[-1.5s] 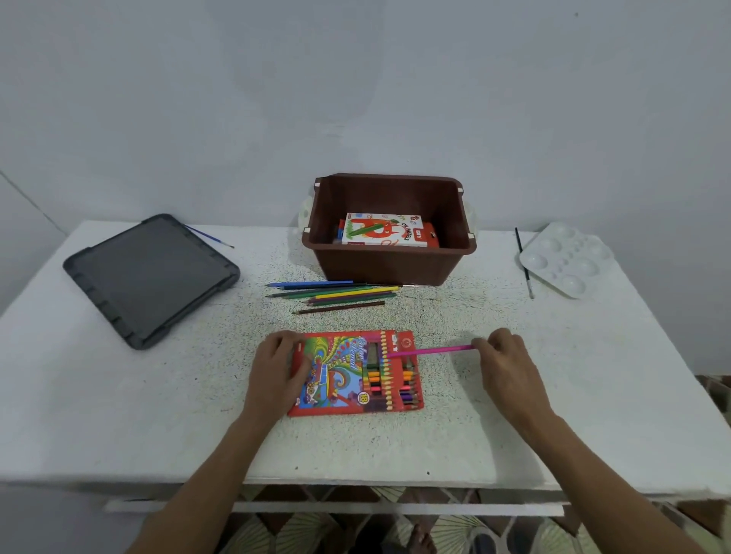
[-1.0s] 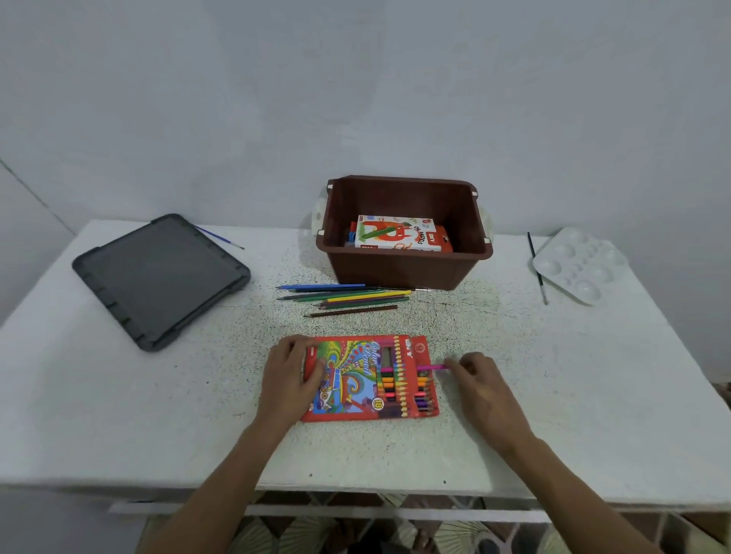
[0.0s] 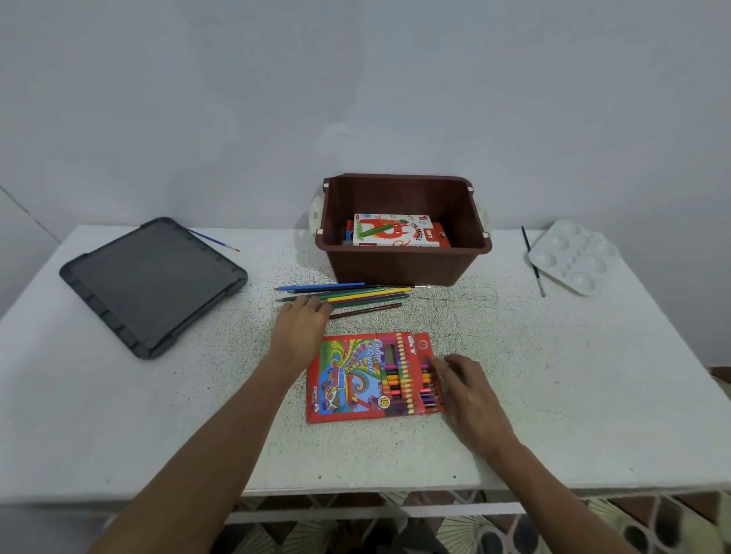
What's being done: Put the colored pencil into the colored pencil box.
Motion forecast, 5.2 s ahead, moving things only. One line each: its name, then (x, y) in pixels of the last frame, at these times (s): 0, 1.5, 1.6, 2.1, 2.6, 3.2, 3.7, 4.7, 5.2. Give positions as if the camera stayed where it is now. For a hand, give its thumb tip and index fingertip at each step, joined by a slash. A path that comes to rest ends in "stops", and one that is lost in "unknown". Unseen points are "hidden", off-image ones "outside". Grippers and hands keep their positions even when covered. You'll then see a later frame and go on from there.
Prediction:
brown colored pencil: (356, 312) (462, 348) (467, 350) hidden hidden hidden hidden hidden hidden
dark green colored pencil: (365, 300) (365, 300) (365, 300) (365, 300) (365, 300) (365, 309) (367, 290) (384, 336) (464, 346)
left hand: (321, 323)/(327, 304) (318, 353)/(313, 346) (318, 358)/(311, 349) (318, 358)/(311, 349) (318, 339)/(317, 336) (326, 326)/(337, 306) (342, 317)/(343, 308) (361, 336)/(360, 331) (323, 353)/(320, 346)
right hand: (433, 401)/(436, 358) (525, 365)/(514, 352) (532, 362)/(523, 350) (438, 376)/(438, 366) (430, 366)/(426, 356) (436, 368)/(430, 353) (437, 366)/(429, 353) (431, 357)/(429, 342) (520, 353)/(513, 342)

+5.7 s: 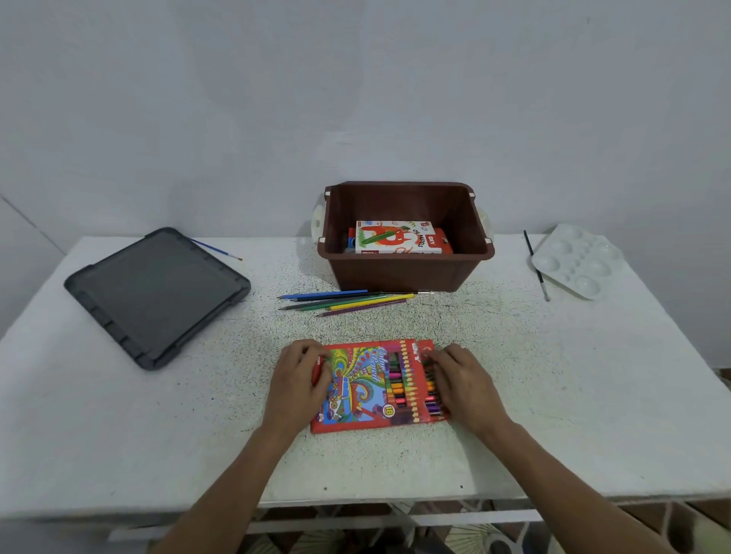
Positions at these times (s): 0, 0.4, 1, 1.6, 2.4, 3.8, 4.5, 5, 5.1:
purple colored pencil: (361, 308) (361, 308) (360, 313) (374, 293) (359, 337) hidden hidden hidden hidden
yellow colored pencil: (370, 302) (370, 302) (370, 302) (370, 302) (370, 302) (370, 302) (368, 307) (363, 324) (366, 325)
left hand: (327, 362)/(325, 357) (328, 357)/(324, 354) (337, 324)/(334, 305) (355, 321)/(357, 310) (390, 353)/(384, 350) (330, 366)/(325, 354) (345, 324)/(344, 299) (327, 333)/(342, 312) (330, 332)/(342, 311)
right hand: (437, 368)/(432, 356) (432, 376)/(428, 362) (434, 368)/(429, 356) (425, 363)/(422, 348) (405, 361)/(403, 352) (432, 391)/(426, 359) (438, 372)/(433, 356) (441, 374)/(432, 352) (441, 372)/(432, 350)

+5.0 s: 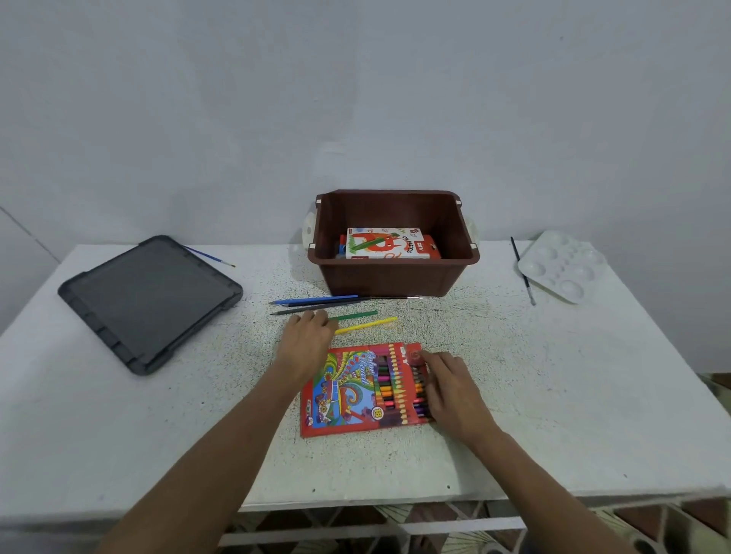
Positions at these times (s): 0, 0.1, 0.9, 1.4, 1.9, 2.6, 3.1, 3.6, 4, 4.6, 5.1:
yellow colored pencil: (353, 328) (356, 329) (338, 350) (452, 349) (404, 360) hidden hidden hidden hidden hidden hidden
green colored pencil: (335, 319) (334, 319) (332, 319) (332, 319) (332, 319) (333, 319) (333, 329) (302, 317) (333, 341) (448, 349) (427, 352)
left hand: (317, 338)/(333, 317) (320, 336)/(333, 316) (375, 360)/(369, 354) (309, 355)/(305, 344) (317, 368)/(312, 355) (306, 334)/(310, 323) (306, 337)/(306, 317) (333, 327)/(328, 323) (371, 352)/(363, 344) (318, 356)/(313, 345) (320, 365)/(314, 353)
right hand: (428, 376)/(420, 355) (428, 374)/(420, 353) (390, 355)/(381, 349) (511, 361)/(504, 353) (441, 371)/(441, 362) (421, 369)/(413, 356) (422, 366)/(414, 349) (412, 354)/(406, 343) (386, 351)/(382, 339) (498, 356)/(493, 353) (480, 357)/(475, 349)

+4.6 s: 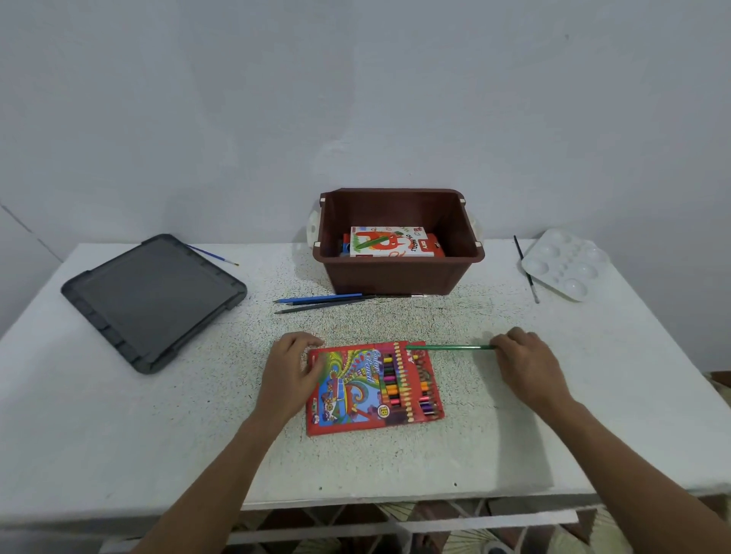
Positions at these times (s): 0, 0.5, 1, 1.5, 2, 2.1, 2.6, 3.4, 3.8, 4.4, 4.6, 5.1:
green colored pencil: (452, 347) (432, 351) hidden hidden hidden hidden hidden hidden hidden hidden hidden hidden
gray colored pencil: (319, 306) (319, 306) (319, 306) (319, 306) (327, 326) (329, 327) (317, 314) (433, 347) (445, 348) hidden hidden hidden
black colored pencil: (332, 300) (332, 300) (332, 300) (332, 300) (332, 306) (332, 310) (332, 342) stops
left hand: (324, 354)/(319, 344) (326, 363)/(319, 352) (326, 362)/(319, 351) (305, 329)/(300, 308) (305, 325)/(303, 321) (309, 325)/(304, 319) (338, 328)/(331, 322) (328, 348)/(326, 345) (330, 368)/(325, 356) (330, 370)/(326, 359) (326, 362)/(322, 356) (327, 345)/(319, 349)
right hand: (503, 354)/(499, 351) (485, 355)/(480, 347) (420, 374)/(420, 350) (424, 366)/(420, 346) (424, 366)/(420, 345) (424, 366)/(419, 346) (417, 354)/(412, 337) (484, 355)/(478, 350) (505, 360)/(495, 349) (416, 369)/(417, 349) (420, 363)/(418, 347) (432, 367)/(432, 349)

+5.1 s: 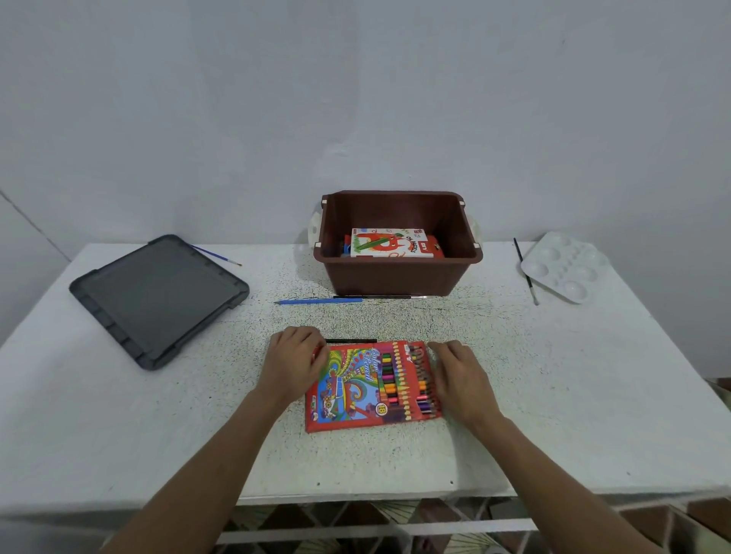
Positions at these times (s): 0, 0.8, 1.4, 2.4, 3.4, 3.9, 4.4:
black colored pencil: (331, 340) (328, 332) (335, 314) (450, 337) hidden hidden hidden
blue colored pencil: (319, 302) (319, 302) (319, 302) (319, 302) (319, 302) (319, 302) (323, 319)
left hand: (326, 343)/(319, 348) (314, 334)/(320, 322) (353, 322)/(353, 315) (329, 358)/(320, 344) (329, 366)/(321, 348) (316, 322)/(310, 307) (304, 322)/(309, 309)
right hand: (429, 366)/(430, 349) (430, 361)/(428, 345) (413, 347)/(410, 327) (512, 349)/(500, 335) (411, 355)/(405, 349) (428, 356)/(425, 333) (428, 356)/(423, 334)

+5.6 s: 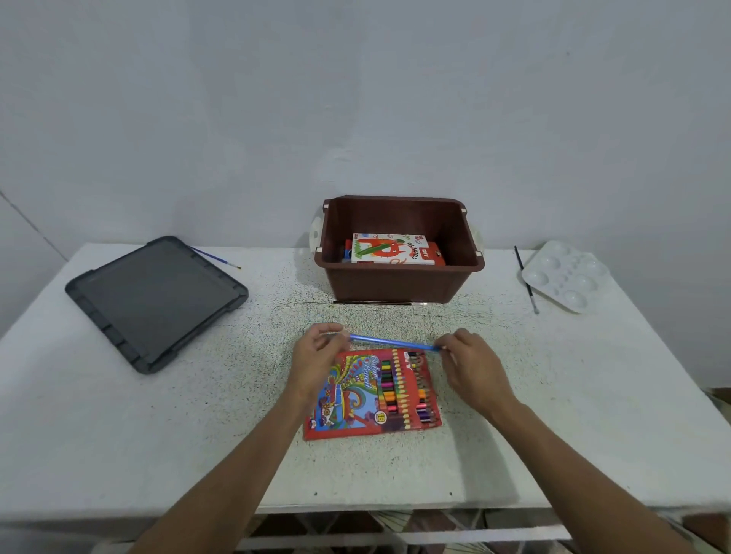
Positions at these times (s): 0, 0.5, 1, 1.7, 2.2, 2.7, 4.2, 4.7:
blue colored pencil: (391, 343) (460, 344) (441, 346) hidden hidden hidden hidden hidden
left hand: (347, 333)/(344, 330) (330, 371)/(322, 357) (332, 374)/(324, 358) (333, 374)/(325, 356) (337, 378)/(329, 354) (347, 395)/(339, 357) (352, 405)/(356, 361) (353, 417)/(357, 367)
right hand: (440, 353)/(439, 348) (520, 354)/(510, 347) (497, 353)/(489, 343) (418, 365)/(413, 359) (428, 363)/(424, 351) (411, 372)/(417, 352) (402, 397)/(417, 355) (401, 408)/(420, 360)

